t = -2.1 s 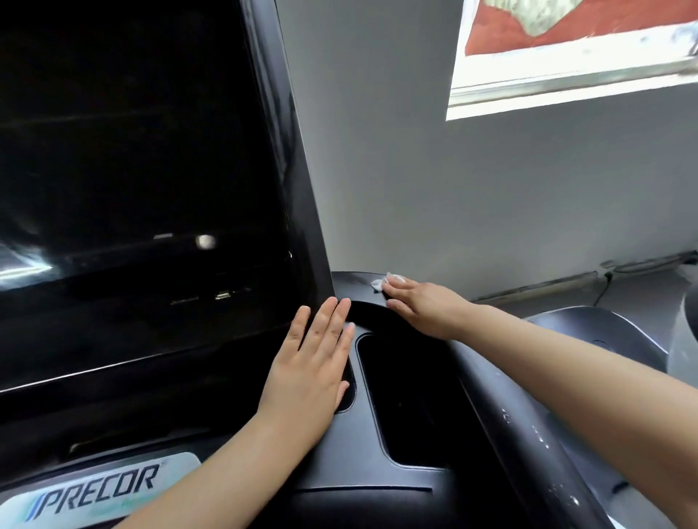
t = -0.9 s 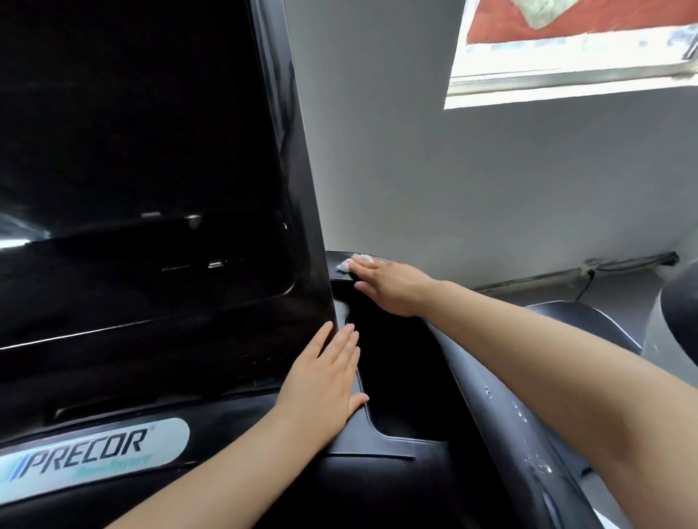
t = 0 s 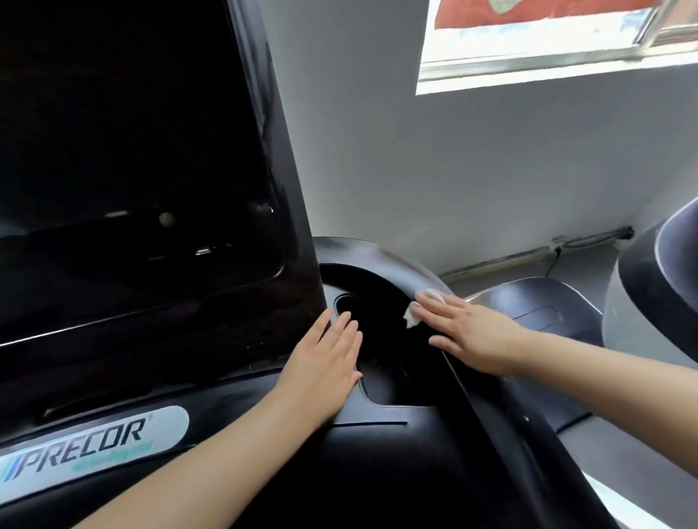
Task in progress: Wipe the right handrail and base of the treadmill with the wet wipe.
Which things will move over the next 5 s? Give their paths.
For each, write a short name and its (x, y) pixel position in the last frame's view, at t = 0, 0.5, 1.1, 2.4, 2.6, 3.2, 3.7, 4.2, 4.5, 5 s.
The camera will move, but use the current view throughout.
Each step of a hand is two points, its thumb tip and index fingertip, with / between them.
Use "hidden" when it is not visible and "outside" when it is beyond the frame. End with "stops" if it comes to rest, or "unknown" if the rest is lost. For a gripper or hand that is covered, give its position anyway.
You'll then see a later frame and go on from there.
white wet wipe: (420, 308) (446, 322) (480, 373) (399, 315) (373, 298) (459, 436) (431, 434) (496, 422) (464, 347) (512, 425)
left hand: (368, 361)/(366, 312) (393, 460)/(381, 419) (391, 456)/(382, 409) (370, 451)/(356, 405) (366, 452)/(356, 397) (351, 474)/(366, 392) (346, 475)/(367, 395) (427, 473)/(443, 398) (455, 440)/(465, 368) (463, 420)/(504, 373)
right hand: (431, 337)/(410, 301) (443, 361)/(433, 310) (487, 441)/(460, 362) (401, 351)/(386, 307) (388, 333)/(363, 295) (419, 492)/(467, 472) (376, 484)/(414, 408) (491, 487)/(483, 414) (462, 384)/(453, 338) (544, 473)/(503, 431)

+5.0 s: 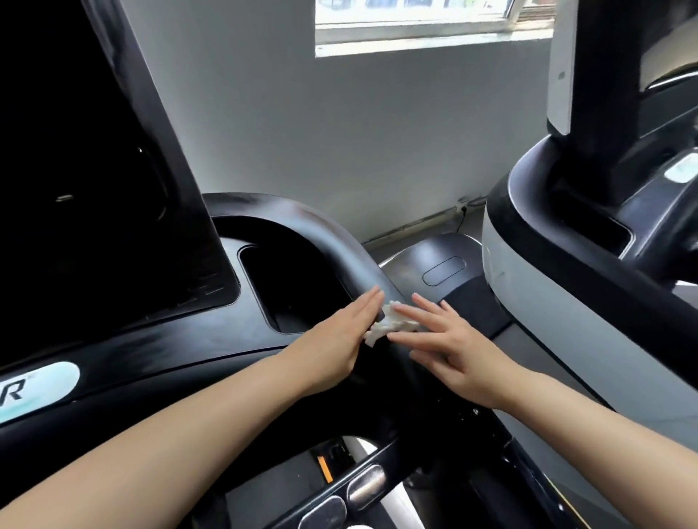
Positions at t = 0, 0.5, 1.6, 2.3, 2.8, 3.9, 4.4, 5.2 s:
white wet wipe: (390, 323) (387, 287) (422, 338) (454, 383) (476, 401) (354, 302) (367, 340) (425, 329)
left hand: (356, 330)/(384, 285) (380, 293)/(393, 264) (410, 355)/(412, 331) (442, 430)/(441, 398) (467, 448)/(466, 413) (384, 403)/(376, 351) (390, 411)/(368, 349) (390, 395)/(399, 337)
right hand: (411, 350)/(382, 327) (450, 364)/(444, 334) (469, 373)/(445, 373) (471, 366)/(440, 350) (487, 370)/(454, 343) (380, 329)/(360, 295) (388, 362)/(369, 327) (449, 366)/(428, 335)

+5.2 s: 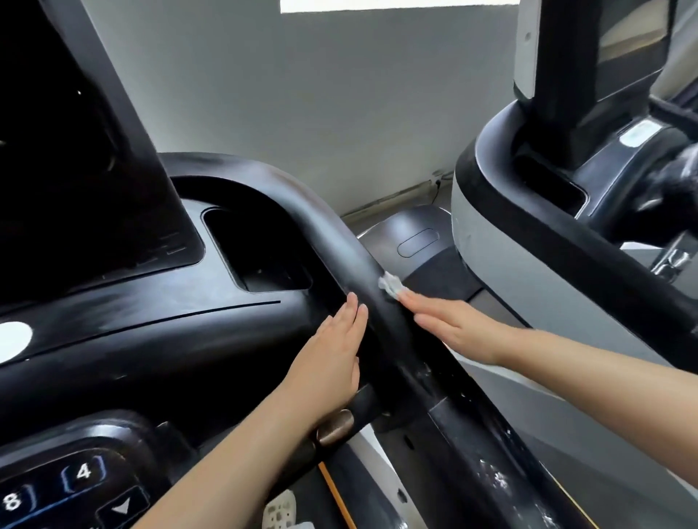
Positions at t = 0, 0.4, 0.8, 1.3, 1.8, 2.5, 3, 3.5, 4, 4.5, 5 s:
white wet wipe: (390, 285) (419, 340) (398, 341) (401, 375) (400, 406) (376, 382) (387, 395) (423, 416) (446, 395) (524, 471) (497, 412)
left hand: (357, 346)/(365, 292) (343, 345)/(368, 292) (367, 480)/(359, 404) (443, 516)/(446, 443) (445, 513)/(449, 438) (458, 525)/(453, 448) outside/(464, 490) (439, 462)/(454, 392) (444, 443)/(470, 376) outside/(497, 481) (505, 483)/(473, 428)
right hand: (413, 318)/(394, 290) (452, 378)/(425, 345) (431, 371)/(401, 333) (434, 395)/(398, 359) (425, 423)/(387, 391) (394, 400)/(375, 379) (410, 402)/(384, 374) (473, 441)/(435, 399) (496, 445)/(456, 391) outside/(532, 493) (536, 473)/(501, 423)

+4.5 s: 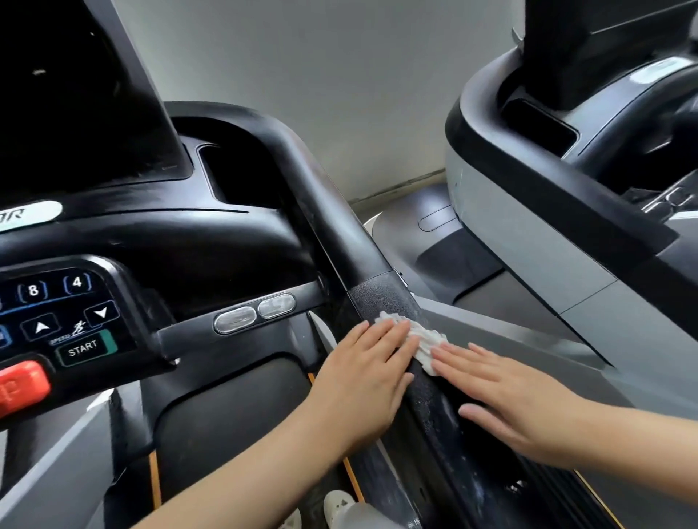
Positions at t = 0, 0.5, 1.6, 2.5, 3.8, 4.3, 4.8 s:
white wet wipe: (420, 338) (401, 289) (390, 261) (416, 321) (417, 351) (420, 361) (439, 385)
left hand: (406, 380)/(405, 355) (391, 336)/(389, 311) (381, 297)/(369, 238) (429, 384)/(413, 348) (429, 407)/(427, 357) (434, 416)/(432, 359) (450, 439)/(456, 383)
right hand: (451, 394)/(426, 358) (428, 338)/(408, 302) (408, 264)/(409, 266) (455, 357)/(414, 326) (455, 381)/(418, 346) (466, 390)/(420, 353) (484, 424)/(436, 374)

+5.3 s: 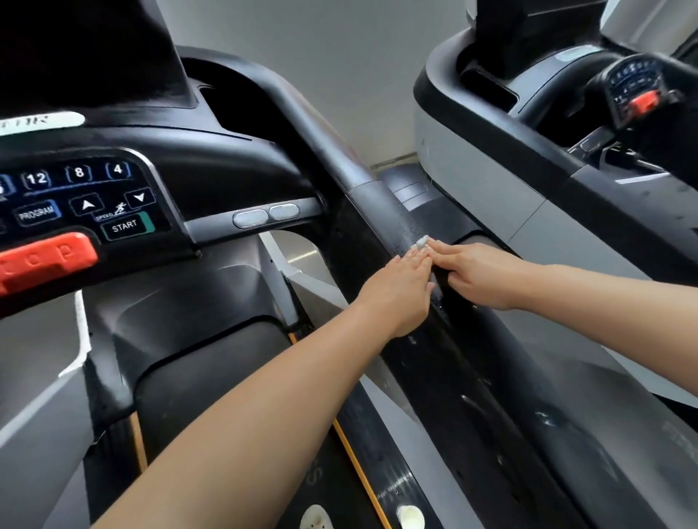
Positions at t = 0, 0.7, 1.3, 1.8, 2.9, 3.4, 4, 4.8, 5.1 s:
white wet wipe: (420, 247) (421, 247) (414, 261) (475, 333) (506, 313) (482, 382) (498, 393) (499, 398) (554, 434)
left hand: (431, 275)/(430, 241) (431, 277)/(431, 243) (432, 295)/(420, 258) (515, 388)/(482, 337) (550, 440)/(497, 377) (520, 427)/(457, 355) (542, 443)/(447, 367) (550, 445)/(481, 360) (530, 431)/(538, 424)
right hand: (451, 270)/(417, 245) (456, 270)/(415, 246) (446, 273)/(407, 257) (520, 361)/(466, 322) (535, 315)/(513, 307) (517, 405)/(474, 357) (536, 405)/(483, 366) (529, 400)/(492, 385) (562, 408)/(538, 428)

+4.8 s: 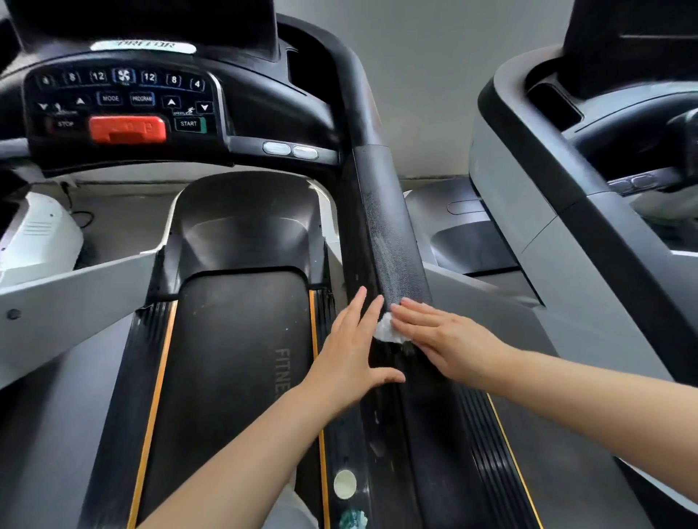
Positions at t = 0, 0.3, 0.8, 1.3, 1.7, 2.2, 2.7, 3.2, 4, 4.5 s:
white wet wipe: (390, 329) (409, 360) (412, 305) (417, 340) (429, 368) (423, 376) (419, 376) (362, 212) (360, 191) (357, 159)
left hand: (406, 371)/(382, 289) (395, 355)/(397, 344) (395, 311)/(399, 303) (405, 353)/(404, 332) (416, 366)/(428, 357) (405, 372)/(416, 367) (399, 376)/(414, 362) (341, 226)/(355, 202) (360, 204)/(355, 185) (356, 171)/(352, 157)
right hand: (412, 339)/(392, 320) (428, 346)/(396, 348) (427, 304)/(411, 291) (466, 308)/(422, 280) (445, 294)/(404, 271) (450, 299)/(402, 271) (435, 290)/(398, 267) (417, 250)/(393, 226) (371, 191)/(371, 173) (369, 191)/(367, 172)

